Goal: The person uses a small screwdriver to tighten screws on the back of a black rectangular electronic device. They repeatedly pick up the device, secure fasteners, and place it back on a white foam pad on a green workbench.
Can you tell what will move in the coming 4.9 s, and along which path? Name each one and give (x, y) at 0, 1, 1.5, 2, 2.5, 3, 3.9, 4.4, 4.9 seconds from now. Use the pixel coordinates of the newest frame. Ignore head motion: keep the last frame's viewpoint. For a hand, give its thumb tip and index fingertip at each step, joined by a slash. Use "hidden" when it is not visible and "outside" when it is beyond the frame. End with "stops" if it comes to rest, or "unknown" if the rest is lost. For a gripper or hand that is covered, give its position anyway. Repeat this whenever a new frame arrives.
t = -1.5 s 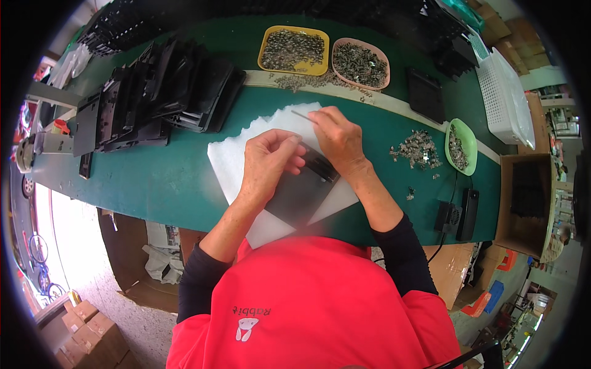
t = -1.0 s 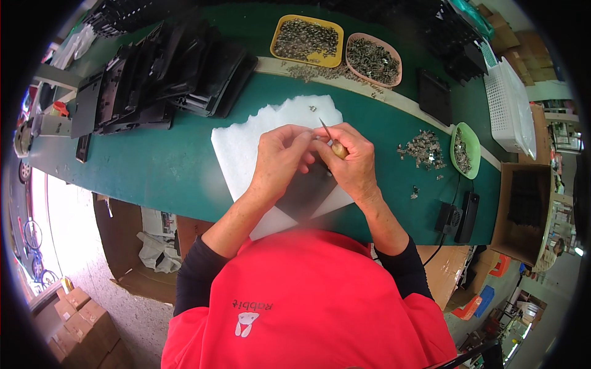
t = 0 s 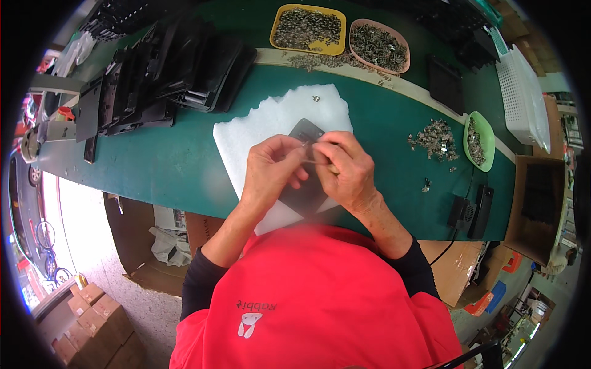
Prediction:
small screwdriver with yellow handle: (323, 165) (343, 136) (331, 147) (339, 138) hidden hidden (314, 138) (344, 129) (382, 120)
black rectangular plastic panel: (307, 173) (311, 168) (311, 169) (316, 169) (308, 169) (308, 171) (307, 169) (307, 177) (325, 160)
left hand: (304, 149)/(305, 152) (288, 138)/(283, 136) (291, 134)/(287, 133) (289, 140)/(292, 132) (290, 155)/(296, 133) (293, 156)/(303, 133) (298, 143)/(293, 127) (301, 144)/(298, 129) (317, 142)/(333, 128)
right hand: (320, 153)/(320, 145) (335, 150)/(345, 140) (328, 159)/(333, 146) (342, 152)/(343, 134) (326, 161)/(315, 142) (324, 160)/(316, 141) (330, 155)/(317, 135) (319, 163)/(316, 160) (390, 131)/(379, 128)

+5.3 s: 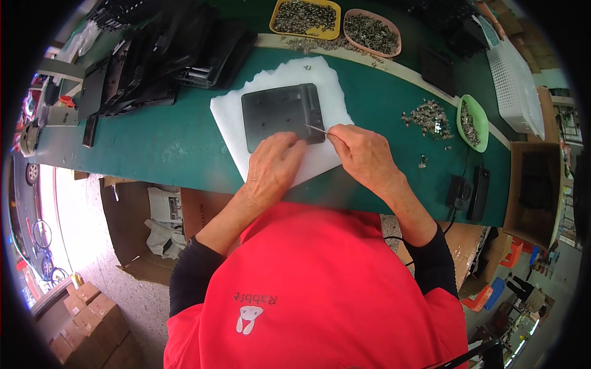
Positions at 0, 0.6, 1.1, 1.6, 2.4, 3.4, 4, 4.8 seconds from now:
small screwdriver with yellow handle: (326, 133) (320, 142) (356, 134) (350, 130) (344, 84) hidden (395, 105) hidden
black rectangular plastic panel: (282, 117) (282, 119) (282, 118) (283, 116) (282, 118) (280, 115) (343, 89) (438, 68)
left hand: (296, 157)/(302, 142) (303, 150)/(305, 136) (310, 147)/(300, 127) (312, 149)/(306, 131) (313, 146)/(315, 119) (306, 142)/(310, 120) (346, 137)/(366, 117) (316, 135)/(323, 117)
right hand: (335, 139)/(336, 138) (331, 147)/(333, 150) (346, 136)/(338, 135) (337, 133)/(337, 121) (328, 84)/(330, 88) (327, 90)/(323, 97) (371, 104)/(356, 122) (448, 95)/(443, 72)

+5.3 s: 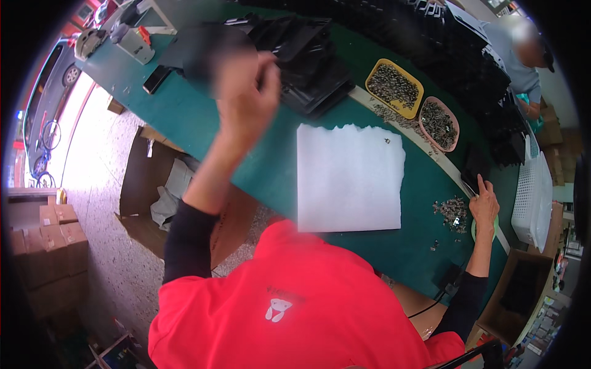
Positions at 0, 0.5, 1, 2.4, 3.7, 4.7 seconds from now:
small screwdriver with yellow handle: hidden (479, 224) (447, 216) (392, 187) (401, 168) (408, 169)
black rectangular plastic panel: (183, 48) (186, 44) (296, 126) (366, 193) stops
left hand: (270, 68)/(272, 54) (196, 43)/(187, 39) (296, 158)/(299, 104) (364, 211)/(377, 179) stops
right hand: (479, 198)/(481, 176) (477, 217)/(481, 209) (443, 212)/(445, 209) (393, 185)/(396, 179) (391, 171)/(395, 170) (392, 179)/(392, 175)

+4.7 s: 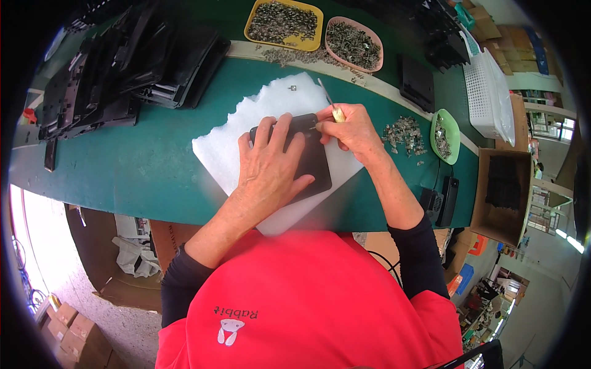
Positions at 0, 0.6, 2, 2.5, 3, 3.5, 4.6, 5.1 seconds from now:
small screwdriver with yellow handle: (334, 107) (323, 121) (310, 135) (307, 133) (309, 130) (303, 131) (305, 136) (302, 132)
black rectangular plastic panel: (294, 157) (286, 165) (294, 168) (301, 171) (304, 168) (307, 165) (312, 160) (311, 159)
left hand: (303, 179)/(299, 139) (301, 169)/(285, 133) (301, 171)/(283, 125) (300, 166)/(285, 128) (301, 160)/(284, 126) (297, 153)/(282, 130) (296, 147)/(282, 142) (295, 148)/(285, 138)
right hand: (319, 127)/(317, 121) (325, 131)/(323, 114) (324, 154)/(313, 130) (324, 158)/(315, 131) (324, 143)/(312, 124) (321, 150)/(309, 124) (316, 160)/(312, 133) (313, 150)/(309, 134)

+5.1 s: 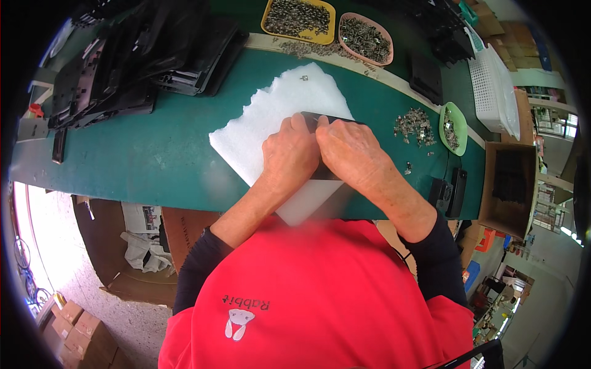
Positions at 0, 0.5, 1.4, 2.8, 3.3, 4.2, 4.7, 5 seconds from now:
small screwdriver with yellow handle: (318, 121) (316, 123) (315, 123) (322, 125) (322, 125) (325, 127) (326, 128) (324, 77)
left hand: (312, 136)/(301, 127) (309, 134)/(294, 120) (311, 134)/(299, 126) (311, 136)/(299, 127) (312, 136)/(299, 128) (313, 135)/(300, 125) (303, 134)/(289, 118) (304, 136)/(292, 118)
right hand: (329, 139)/(325, 123) (333, 139)/(324, 123) (328, 142)/(322, 121) (337, 143)/(330, 124) (337, 143)/(331, 123) (341, 131)/(342, 132) (338, 142)/(349, 148) (313, 81)/(316, 79)

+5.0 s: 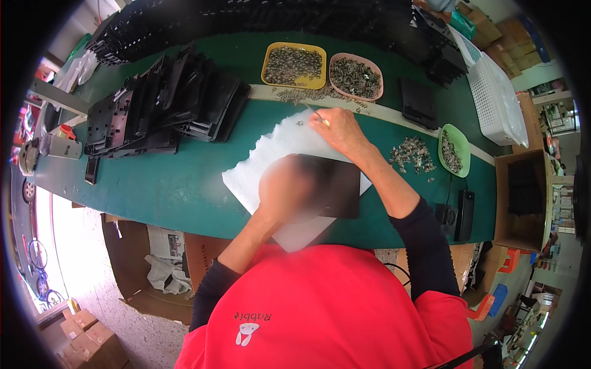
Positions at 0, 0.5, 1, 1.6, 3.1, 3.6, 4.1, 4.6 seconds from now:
small screwdriver with yellow handle: (321, 118) (303, 102) (336, 110) (347, 138) (323, 143) (316, 149) stops
black rectangular plastic panel: (325, 186) (307, 188) (304, 182) (307, 175) (295, 171) stops
left hand: (305, 174)/(294, 158) (296, 171)/(295, 148) (299, 158)/(300, 143) (298, 162)/(282, 149) (295, 144)/(298, 128) stops
right hand: (311, 123)/(315, 121) (297, 107)/(301, 107) (317, 123)/(320, 122) (329, 150)/(325, 144) (325, 155)/(325, 149) (329, 152)/(328, 147) stops

